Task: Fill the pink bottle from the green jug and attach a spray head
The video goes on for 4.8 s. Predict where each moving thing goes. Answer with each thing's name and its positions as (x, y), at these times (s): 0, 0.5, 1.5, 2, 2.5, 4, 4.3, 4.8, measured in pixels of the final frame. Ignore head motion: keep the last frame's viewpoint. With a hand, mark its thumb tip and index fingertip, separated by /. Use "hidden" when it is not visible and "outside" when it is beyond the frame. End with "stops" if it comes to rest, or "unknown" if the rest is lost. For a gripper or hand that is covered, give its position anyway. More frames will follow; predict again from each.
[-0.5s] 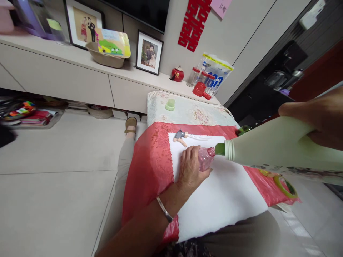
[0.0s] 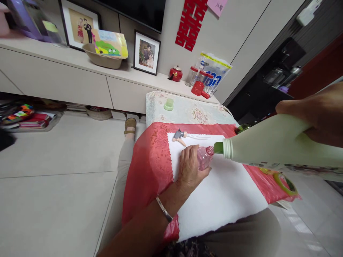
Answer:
pale green detergent jug: hidden (267, 139) (220, 120) (229, 128) (239, 127) stops
translucent pink bottle: (204, 158) (204, 159) hidden hidden hidden (221, 166) stops
gray and pink spray head: (178, 135) (178, 135) (178, 135) (178, 135) (178, 135) (296, 157) (287, 152) (246, 149)

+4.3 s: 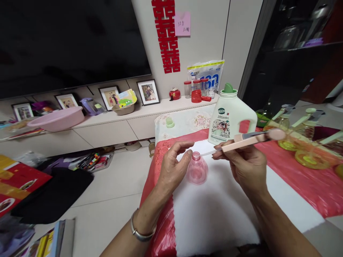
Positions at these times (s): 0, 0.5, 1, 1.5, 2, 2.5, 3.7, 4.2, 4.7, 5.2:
gray and pink spray head: (252, 138) (210, 147) (191, 144) (196, 145) (194, 147) (195, 148) (196, 148) (198, 148) (193, 148) (192, 147)
left hand: (191, 151)/(193, 145) (211, 161)/(201, 138) (184, 145)/(187, 151) (188, 147)/(192, 151) (187, 151)/(189, 158) (174, 158)/(187, 151) (193, 157)/(195, 153) (200, 163)/(196, 152) stops
right hand: (224, 148)/(221, 148) (201, 155)/(201, 157) (199, 156)/(195, 150) (200, 155)/(194, 153) (198, 155)/(193, 152) (198, 156)/(194, 152) (198, 157)/(196, 155) stops

